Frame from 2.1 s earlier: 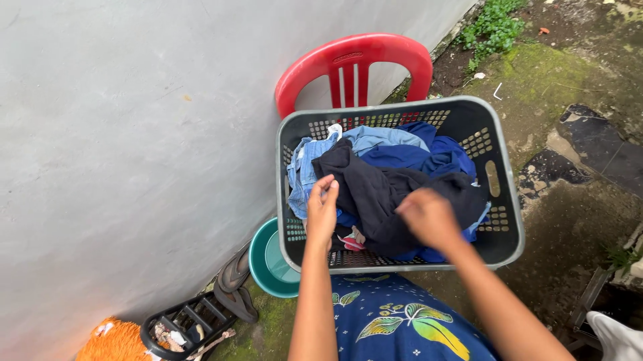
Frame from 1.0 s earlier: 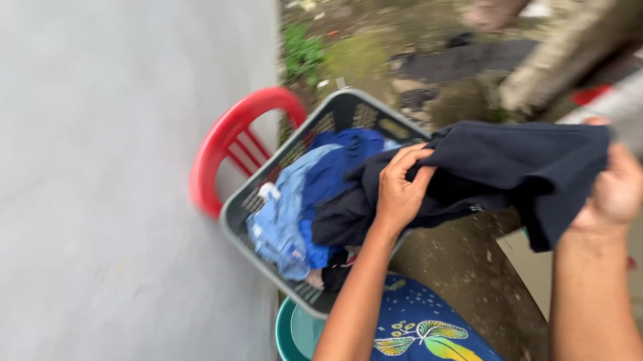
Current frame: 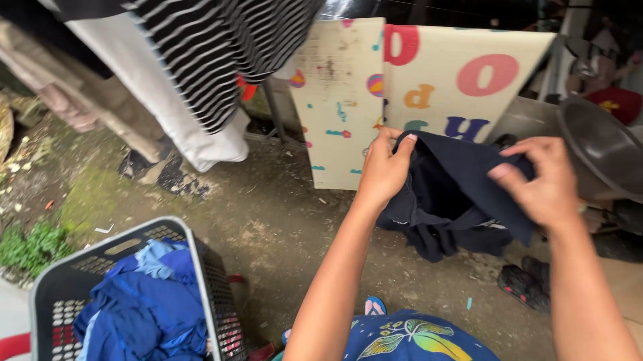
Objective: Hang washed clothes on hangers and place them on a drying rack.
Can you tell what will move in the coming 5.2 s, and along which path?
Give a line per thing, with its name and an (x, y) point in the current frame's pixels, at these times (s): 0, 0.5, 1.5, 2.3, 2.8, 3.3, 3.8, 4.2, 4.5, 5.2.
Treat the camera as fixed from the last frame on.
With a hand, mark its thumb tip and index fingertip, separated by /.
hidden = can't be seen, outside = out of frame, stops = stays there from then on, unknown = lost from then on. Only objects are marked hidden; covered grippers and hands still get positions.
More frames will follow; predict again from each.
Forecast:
navy polo shirt: (457, 196) (451, 202) (588, 164) outside outside outside (517, 75) (516, 88) outside outside
left hand: (411, 136)/(408, 142) (454, 144)/(449, 147) outside/(626, 75) unknown
right hand: (495, 170)/(505, 154) (510, 197)/(506, 187) outside unknown

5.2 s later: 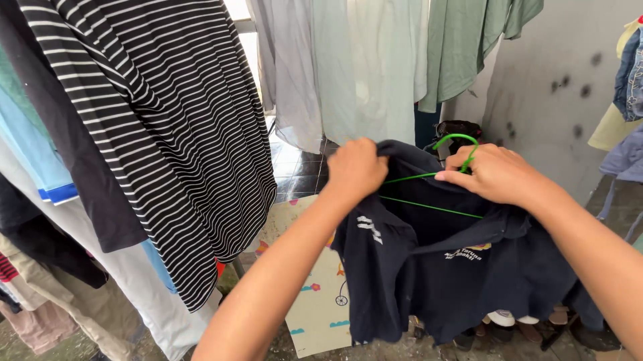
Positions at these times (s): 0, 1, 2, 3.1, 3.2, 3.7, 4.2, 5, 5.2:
navy polo shirt: (452, 261) (465, 276) (402, 246) (345, 244) (342, 222) (241, 143) (167, 67) (186, 76) (183, 83)
green wire hanger: (442, 186) (515, 181) (411, 156) (314, 147) (306, 129) outside outside outside hidden
left hand: (380, 156)/(366, 157) (359, 186)/(356, 159) (370, 147)/(369, 139) (270, 135)/(277, 128) (266, 119)/(271, 112) (137, 18)/(153, 23) outside outside (142, 46)/(112, 20)
right hand: (440, 175)/(451, 181) (512, 155)/(529, 176) (469, 183)/(486, 158) (364, 169)/(353, 173) (351, 145)/(337, 139) (198, 20)/(194, 15) outside outside outside

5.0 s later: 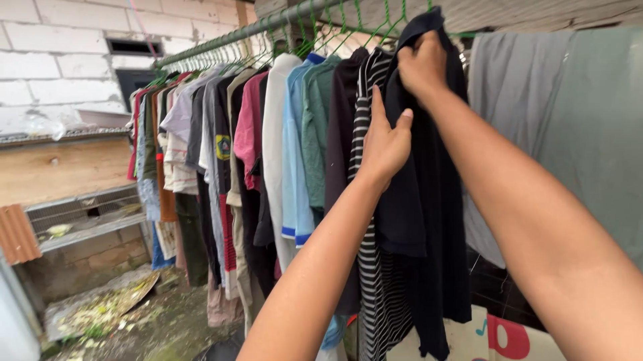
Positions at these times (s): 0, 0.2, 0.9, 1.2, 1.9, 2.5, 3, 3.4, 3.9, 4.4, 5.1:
navy polo shirt: (427, 186) (427, 196) (409, 184) (422, 193) (423, 186) (405, 183) (428, 204) (439, 193) (414, 207) (414, 207) hidden
green wire hanger: (429, 5) hidden hidden hidden outside outside outside hidden hidden hidden hidden
left hand: (407, 113)/(375, 87) (416, 163)/(391, 134) (400, 290)/(382, 282) (389, 256)/(398, 251) (391, 80)/(375, 82) (388, 60)/(383, 73) (400, 105)/(381, 93) (396, 230)/(370, 196) outside outside outside
right hand: (409, 48)/(413, 47) (415, 51)/(418, 49) (404, 277)/(399, 265) (428, 226)/(423, 225) (395, 35)/(407, 72) (410, 29)/(416, 40) (412, 43)/(423, 63) (395, 182)/(406, 165) (394, 341)/(391, 339) outside outside

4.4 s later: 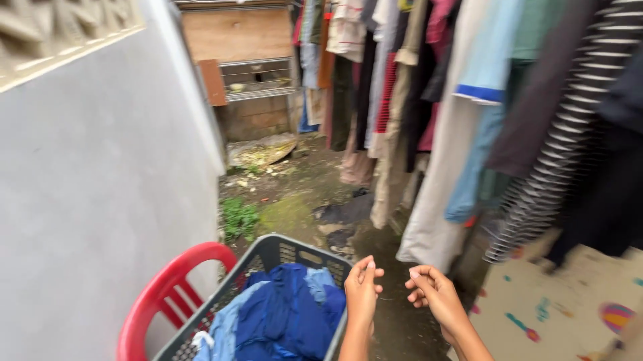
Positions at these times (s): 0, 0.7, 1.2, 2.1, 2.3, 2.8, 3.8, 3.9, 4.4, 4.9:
light blue jeans: (223, 326) (223, 326) (223, 326) (216, 351) (219, 340) (258, 305) (199, 298) (204, 300) (239, 332) (243, 329)
left hand: (372, 264)/(374, 258) (257, 358)/(261, 352) outside outside (281, 345)/(276, 344) outside (181, 305)/(197, 303) (178, 316)/(200, 310) outside outside
right hand: (413, 274)/(410, 278) (340, 302)/(340, 306) (302, 352)/(300, 354) outside/(288, 342) (275, 360)/(276, 326) (253, 296)/(249, 281) (257, 249)/(261, 238) (258, 227)/(259, 228) (280, 321)/(286, 310) (288, 344)/(289, 334)

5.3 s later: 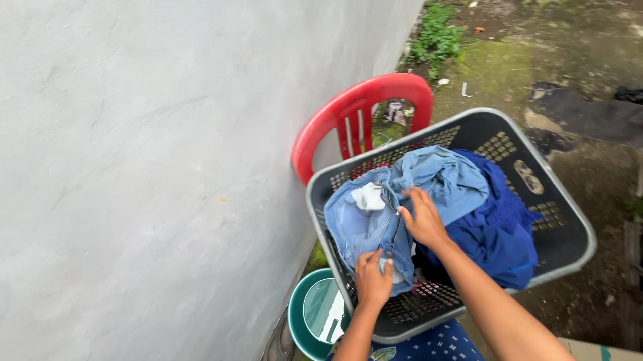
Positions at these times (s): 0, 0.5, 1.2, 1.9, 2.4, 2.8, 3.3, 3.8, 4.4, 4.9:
light blue jeans: (392, 206) (381, 208) outside outside hidden outside hidden hidden hidden hidden
left hand: (390, 261)/(381, 249) (355, 267)/(340, 285) (555, 205)/(557, 209) outside unknown
right hand: (399, 207)/(402, 193) (390, 206)/(399, 206) outside unknown

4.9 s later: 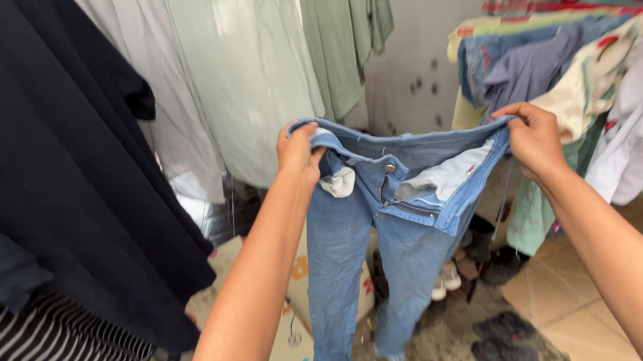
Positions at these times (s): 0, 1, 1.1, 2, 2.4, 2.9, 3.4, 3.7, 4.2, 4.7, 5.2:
light blue jeans: (387, 221) (465, 110) (459, 106) (451, 108) (444, 118) (431, 154) (418, 200) (382, 218) (348, 231) (330, 240) (338, 257)
green wire hanger: hidden outside outside outside outside outside (486, 126) (454, 152) (420, 169) (351, 172) (349, 151)
left hand: (314, 125)/(300, 120) outside outside outside outside (420, 22)/(404, 21) (389, 86)/(390, 79) (334, 114)/(336, 103) (303, 128)/(304, 121) (284, 138)/(278, 140) (288, 137)/(285, 151)
right hand: (514, 125)/(493, 117) outside outside outside outside (527, 33)/outside (481, 87)/(475, 69) (465, 112)/(449, 122) (422, 156)/(411, 152) (363, 181)/(349, 170) (363, 156)/(374, 129)

